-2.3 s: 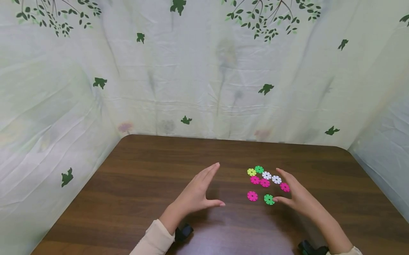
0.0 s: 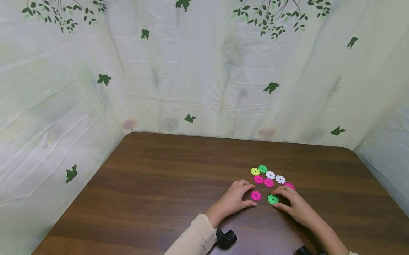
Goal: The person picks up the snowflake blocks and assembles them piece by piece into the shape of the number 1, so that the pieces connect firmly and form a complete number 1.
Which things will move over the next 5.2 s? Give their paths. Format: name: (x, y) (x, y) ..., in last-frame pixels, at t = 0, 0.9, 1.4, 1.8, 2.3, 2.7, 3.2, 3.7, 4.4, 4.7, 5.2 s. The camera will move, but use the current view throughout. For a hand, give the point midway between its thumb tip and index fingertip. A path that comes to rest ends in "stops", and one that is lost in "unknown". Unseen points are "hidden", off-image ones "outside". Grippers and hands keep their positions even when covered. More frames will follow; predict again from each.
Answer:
pink snowflake block: (256, 196) (254, 188) (242, 176) (236, 172) (236, 173) stops
green snowflake block: (273, 200) (276, 197) (270, 181) (259, 172) (249, 170) (248, 172) (246, 174) stops
left hand: (250, 195) (248, 188) (236, 177) (230, 173) (230, 174) stops
right hand: (265, 199) (269, 194) (265, 182) (254, 173) (245, 172) (243, 174) (241, 176) (242, 176) (240, 178) stops

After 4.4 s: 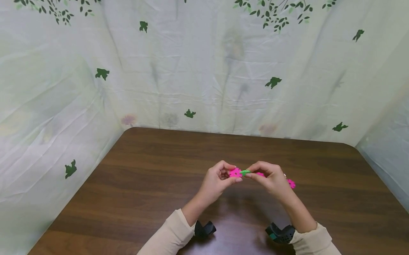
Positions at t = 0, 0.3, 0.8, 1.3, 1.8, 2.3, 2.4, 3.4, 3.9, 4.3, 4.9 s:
right hand: (241, 175) (239, 175) (239, 173) (241, 170) (238, 170) (248, 162) (250, 161) (280, 169) (281, 177) (281, 182) (280, 178)

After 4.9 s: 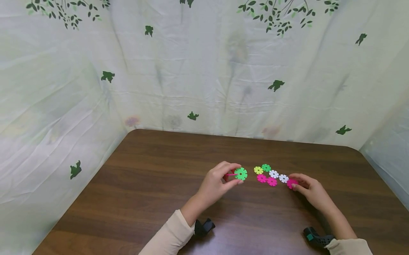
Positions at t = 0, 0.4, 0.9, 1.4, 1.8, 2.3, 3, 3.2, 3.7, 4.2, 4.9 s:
pink snowflake block: (231, 175) (231, 175) (231, 175) (232, 176) (231, 177) (233, 180) (232, 177) (232, 180) (230, 182) (229, 183) (227, 181)
pink snowflake block: (292, 183) (287, 175) (271, 171) (256, 173) (252, 173) (251, 175) (251, 175) (251, 176) (248, 178) (245, 179) (243, 177)
right hand: (283, 181) (281, 175) (266, 171) (251, 174) (248, 175) (246, 177) (248, 175) (247, 175) (244, 175) (244, 174) (266, 164)

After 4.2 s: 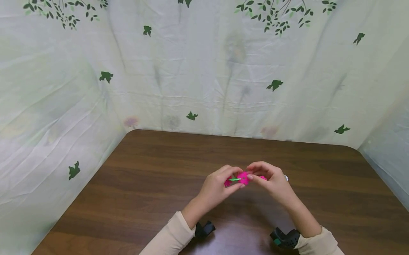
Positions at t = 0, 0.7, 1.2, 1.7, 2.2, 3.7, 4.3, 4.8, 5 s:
white snowflake block: (286, 178) (286, 178) (286, 178) (286, 178) (283, 178) (264, 175) (255, 180) stops
right hand: (243, 174) (264, 163) (272, 166) (275, 173) (275, 178) (259, 175) (251, 181) (249, 183) (249, 184)

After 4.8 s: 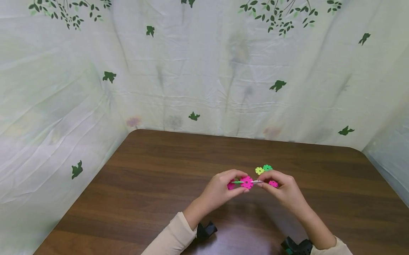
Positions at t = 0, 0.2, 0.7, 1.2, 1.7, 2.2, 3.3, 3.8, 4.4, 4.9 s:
pink snowflake block: (247, 183) (247, 184) (245, 182) (243, 185) (240, 185) stops
white snowflake block: (257, 182) (255, 182) (254, 182) (251, 185) (248, 184) stops
pink snowflake block: (273, 183) (273, 183) (273, 183) (273, 183) (273, 183) (273, 183) (273, 183) (273, 183) (267, 176) (259, 182)
right hand: (252, 184) (251, 185) (251, 181) (247, 182) (249, 179) (264, 169) (266, 182) (265, 182) (260, 178) (253, 183)

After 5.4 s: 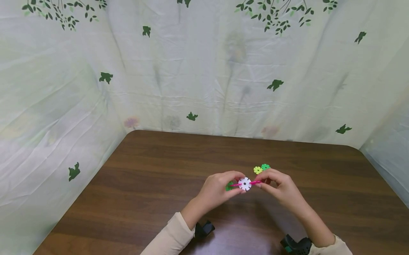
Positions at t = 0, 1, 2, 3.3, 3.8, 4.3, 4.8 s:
pink snowflake block: (236, 185) (236, 185) (233, 187) (229, 185) stops
white snowflake block: (245, 184) (245, 184) (242, 184) (235, 180) stops
pink snowflake block: (256, 183) (255, 184) (250, 184) (244, 181) stops
right hand: (250, 185) (249, 185) (246, 182) (266, 168) (269, 173) stops

